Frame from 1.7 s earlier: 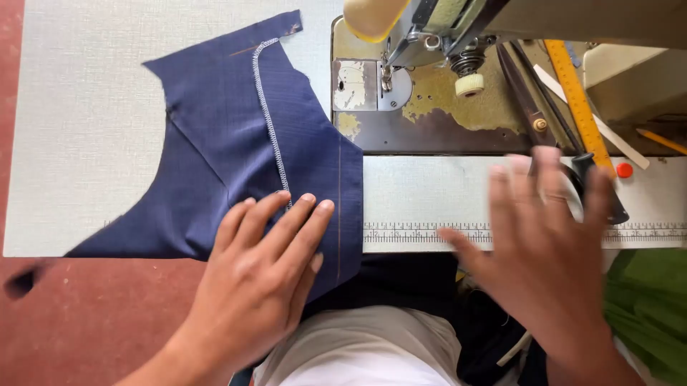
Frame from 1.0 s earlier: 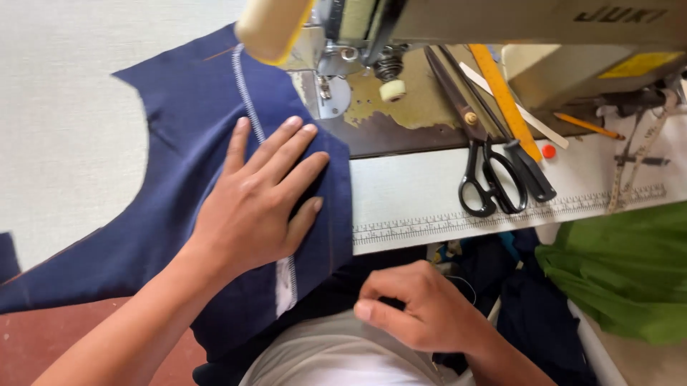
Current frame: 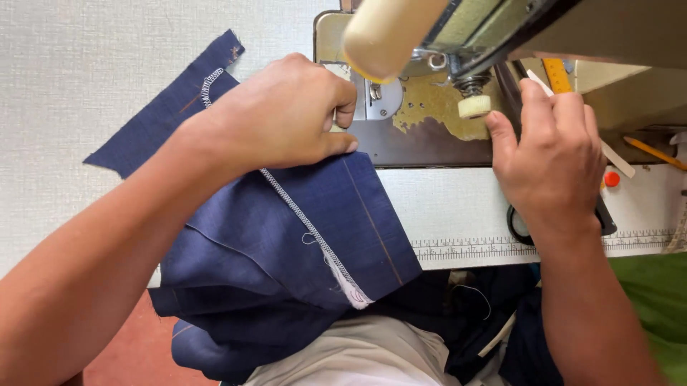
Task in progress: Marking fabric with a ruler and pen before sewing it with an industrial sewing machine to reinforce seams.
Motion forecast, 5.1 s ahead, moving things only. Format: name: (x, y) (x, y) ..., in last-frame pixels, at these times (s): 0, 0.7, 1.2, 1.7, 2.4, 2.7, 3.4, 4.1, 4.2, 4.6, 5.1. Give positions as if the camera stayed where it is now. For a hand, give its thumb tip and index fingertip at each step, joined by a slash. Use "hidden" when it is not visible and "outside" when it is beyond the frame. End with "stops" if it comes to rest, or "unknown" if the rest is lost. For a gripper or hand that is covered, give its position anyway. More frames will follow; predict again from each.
navy blue fabric garment piece: (274, 231) (268, 220) (268, 220) (268, 220) (278, 227) (282, 224) (273, 223) (218, 188) (216, 187) (206, 172) (206, 153)
black-handled tailor's scissors: (526, 139) (497, 153) (483, 158) (545, 148) (530, 122) stops
left hand: (350, 147)/(331, 131) (364, 135)/(349, 72) (372, 125)/(342, 63) (298, 21)/(310, 25) (328, 108)/(336, 97) (347, 100)/(360, 50) (301, 36)/(294, 79) (350, 196)/(372, 146) (348, 199)/(371, 147) (351, 198)/(368, 133) (355, 185)/(375, 113)
right hand: (491, 117)/(528, 82) (398, 145)/(408, 152) (397, 144)/(393, 153) (466, 99)/(486, 108) (388, 222)/(361, 189) (390, 223)/(366, 191) (389, 219)/(368, 187) (388, 208)/(378, 155) (391, 208)/(377, 153) (393, 208)/(385, 133) (396, 184)/(392, 104)

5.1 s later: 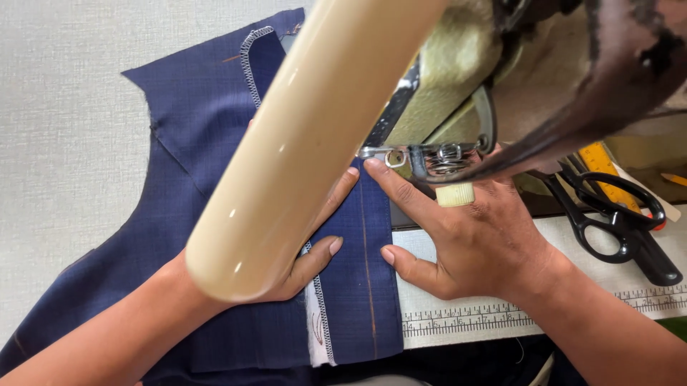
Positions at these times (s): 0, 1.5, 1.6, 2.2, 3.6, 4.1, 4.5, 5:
navy blue fabric garment piece: (182, 220) (295, 237) (294, 239) (291, 226) (238, 268) (215, 288) (232, 309) (177, 192)
left hand: (340, 248)/(356, 170) (336, 193)/(318, 149) (334, 191)/(314, 147) (323, 187)/(315, 145) (339, 186)/(332, 155) (337, 231)/(333, 179) (315, 241)/(328, 179) (321, 221)/(342, 163)
right hand: (386, 244)/(372, 161) outside outside outside (650, 237)/(678, 227) (364, 288)/(357, 207) (369, 284)/(365, 193) (373, 271)/(369, 177)

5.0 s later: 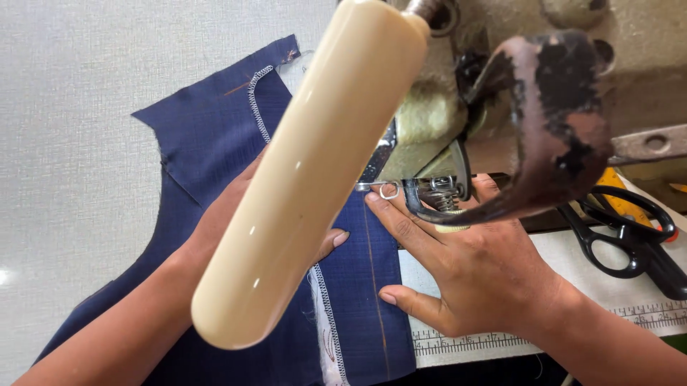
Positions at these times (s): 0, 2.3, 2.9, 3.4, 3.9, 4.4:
navy blue fabric garment piece: (193, 214) (246, 326) (226, 311) (246, 336) (253, 327) (248, 323)
left hand: (330, 239)/(348, 182) (347, 230)/(358, 202) (358, 329)/(370, 278) (355, 259)/(355, 228) (352, 254)/(348, 202) (348, 252)/(365, 208)

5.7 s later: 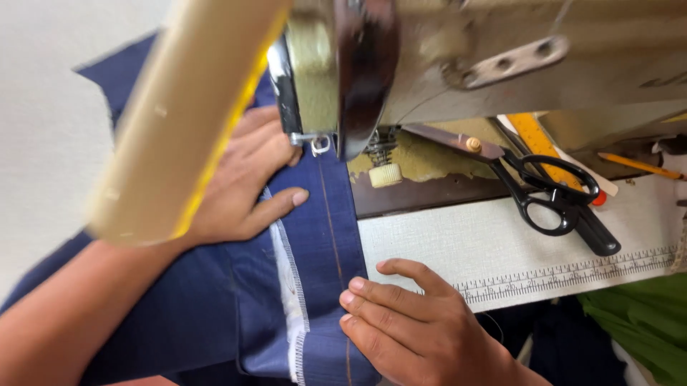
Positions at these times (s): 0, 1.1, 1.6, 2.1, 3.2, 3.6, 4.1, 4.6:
navy blue fabric garment piece: (220, 263) (191, 238) (147, 285) (175, 264) (192, 261) (187, 240) (173, 231) (169, 227)
left hand: (307, 193)/(288, 166) (278, 135)/(303, 96) (308, 218)/(298, 158) (314, 361)/(332, 282) (316, 190)/(295, 141) (299, 151)/(309, 100) (299, 116)/(312, 47) (306, 154)/(319, 107)
right hand: (347, 321)/(348, 324) (345, 276)/(333, 272) (357, 384)/(338, 321) (358, 345)/(349, 342) (346, 324)/(347, 328) (343, 298)/(341, 296) (344, 278)/(331, 264) (346, 252)/(334, 248)

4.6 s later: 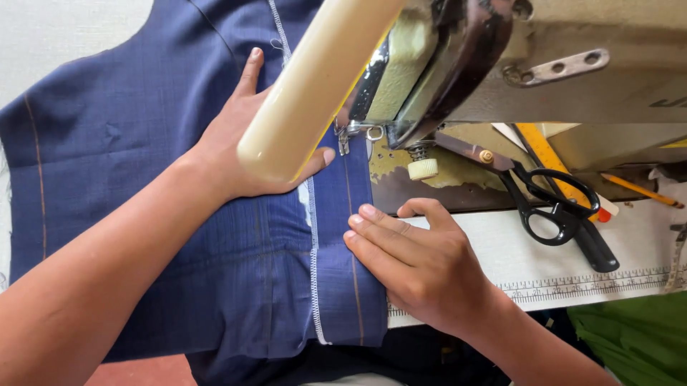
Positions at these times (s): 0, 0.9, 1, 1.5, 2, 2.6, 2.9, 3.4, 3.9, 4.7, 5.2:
navy blue fabric garment piece: (199, 209) (203, 195) (188, 198) (201, 185) (190, 186) (181, 197) (190, 238) (210, 246) (205, 233) (214, 237) (226, 227)
left hand: (327, 155)/(344, 113) (267, 229)/(255, 155) (284, 202)/(277, 159) (334, 194)/(311, 163) (332, 160)/(331, 114) (325, 247)/(318, 168) (334, 294)/(341, 248) (338, 352)/(342, 337) (343, 355)/(343, 343) (336, 183)/(314, 158) (336, 176)/(314, 153)
right hand: (365, 245)/(352, 241) (378, 270)/(355, 240) (378, 275)/(354, 242) (373, 254)/(357, 243) (376, 220)/(354, 207) (384, 334)/(363, 310) (375, 342)/(369, 328) outside (384, 345)/(374, 335) (364, 331)/(365, 333) (360, 313)/(367, 323)

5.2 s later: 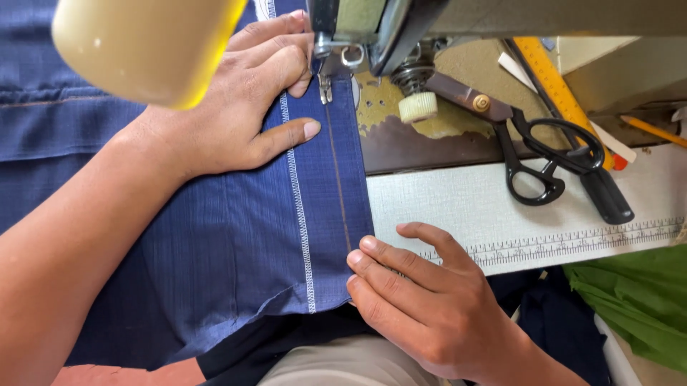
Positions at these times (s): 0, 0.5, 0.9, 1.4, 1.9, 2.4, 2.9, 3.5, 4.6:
navy blue fabric garment piece: (188, 188) (151, 128) (136, 106) (120, 64) (90, 22) (92, 71) (122, 78) (107, 48) (77, 20)
left hand: (318, 125)/(290, 96) (305, 84)/(319, 27) (308, 107)/(313, 57) (272, 73)/(298, 21) (289, 36)/outside (315, 149)/(301, 101) (317, 162)/(294, 114) (315, 144)/(299, 86) (289, 80)/(274, 46)
right hand: (350, 276)/(358, 287) (347, 244)/(349, 247) (341, 235)/(345, 238) (335, 192)/(343, 203) (332, 159)/(331, 159) (347, 196)/(335, 165) (351, 198)/(344, 171) (336, 202)/(346, 154) (630, 149)/(669, 115)

